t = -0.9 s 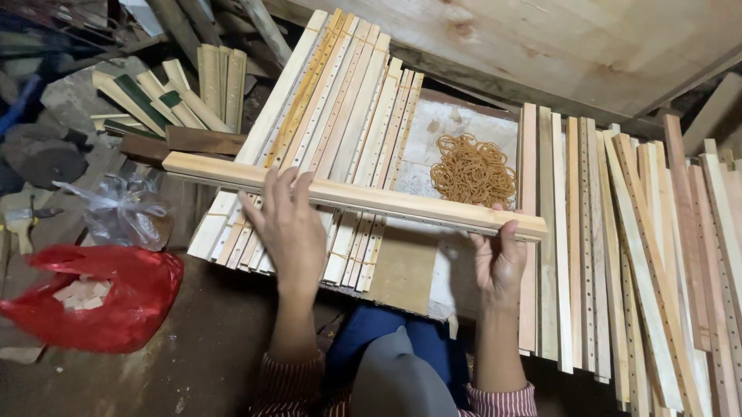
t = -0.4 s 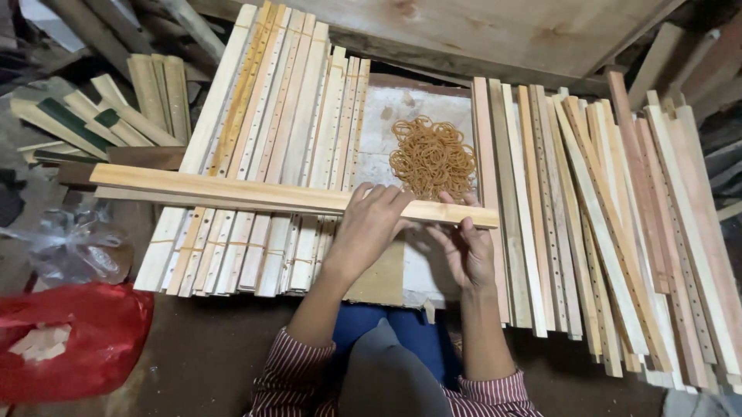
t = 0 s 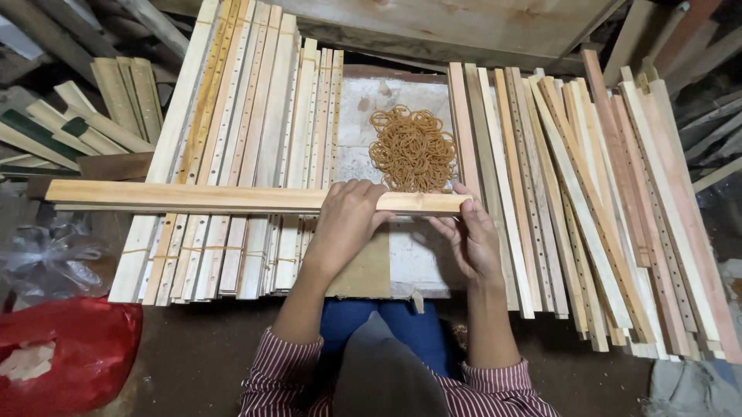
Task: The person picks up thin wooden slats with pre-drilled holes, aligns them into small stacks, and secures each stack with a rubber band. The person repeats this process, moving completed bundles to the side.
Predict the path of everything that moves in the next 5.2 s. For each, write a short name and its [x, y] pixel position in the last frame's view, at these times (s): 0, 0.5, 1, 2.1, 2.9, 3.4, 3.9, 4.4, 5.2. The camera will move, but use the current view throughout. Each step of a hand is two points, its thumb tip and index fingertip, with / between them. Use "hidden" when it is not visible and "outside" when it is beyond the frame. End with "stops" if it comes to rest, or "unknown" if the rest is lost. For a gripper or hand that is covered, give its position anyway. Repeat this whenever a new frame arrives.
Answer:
stack of wooden slats: [261, 199] [262, 200] [264, 200] [261, 200] [278, 201] [280, 207] [417, 104] [428, 132] [443, 131]
tan rubber band: hidden hidden hidden [479, 210] [464, 206] [471, 218] [480, 248] [432, 259] [423, 276]
left hand: [391, 223]/[386, 195] [422, 221]/[426, 186] [416, 204]/[421, 196] [442, 218]/[420, 190] [453, 226]/[457, 198] [453, 245]/[451, 211] [485, 204]/[404, 156] [446, 222]/[435, 192] [443, 251]/[437, 212]
right hand: [471, 203]/[458, 187] [465, 199]/[460, 183] [450, 201]/[452, 186] [488, 199]/[490, 201] [494, 234]/[488, 226] [479, 220]/[475, 210] [485, 251]/[481, 231] [434, 248]/[438, 225] [419, 259]/[416, 267]

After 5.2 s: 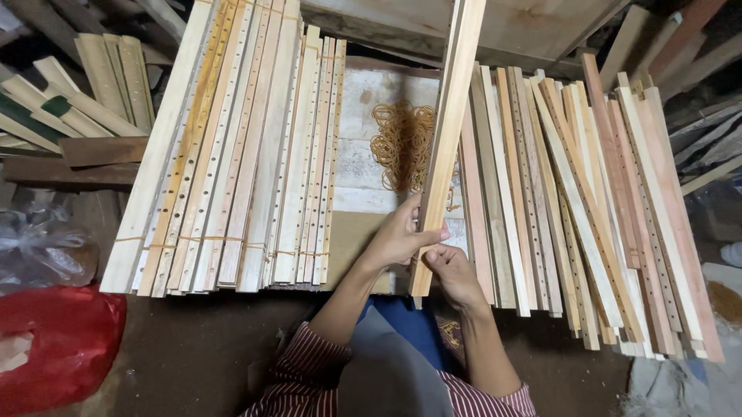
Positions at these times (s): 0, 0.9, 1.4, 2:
stack of wooden slats: [450, 122] [423, 127] [464, 138] [559, 173]
tan rubber band: [423, 266] [429, 269] [427, 292] hidden
left hand: [447, 242]/[440, 203] [436, 224]/[426, 200] [447, 259]/[445, 226] [451, 269]/[452, 239]
right hand: [419, 250]/[416, 258] [429, 241]/[418, 257] [456, 229]/[437, 227] [523, 210]/[530, 191]

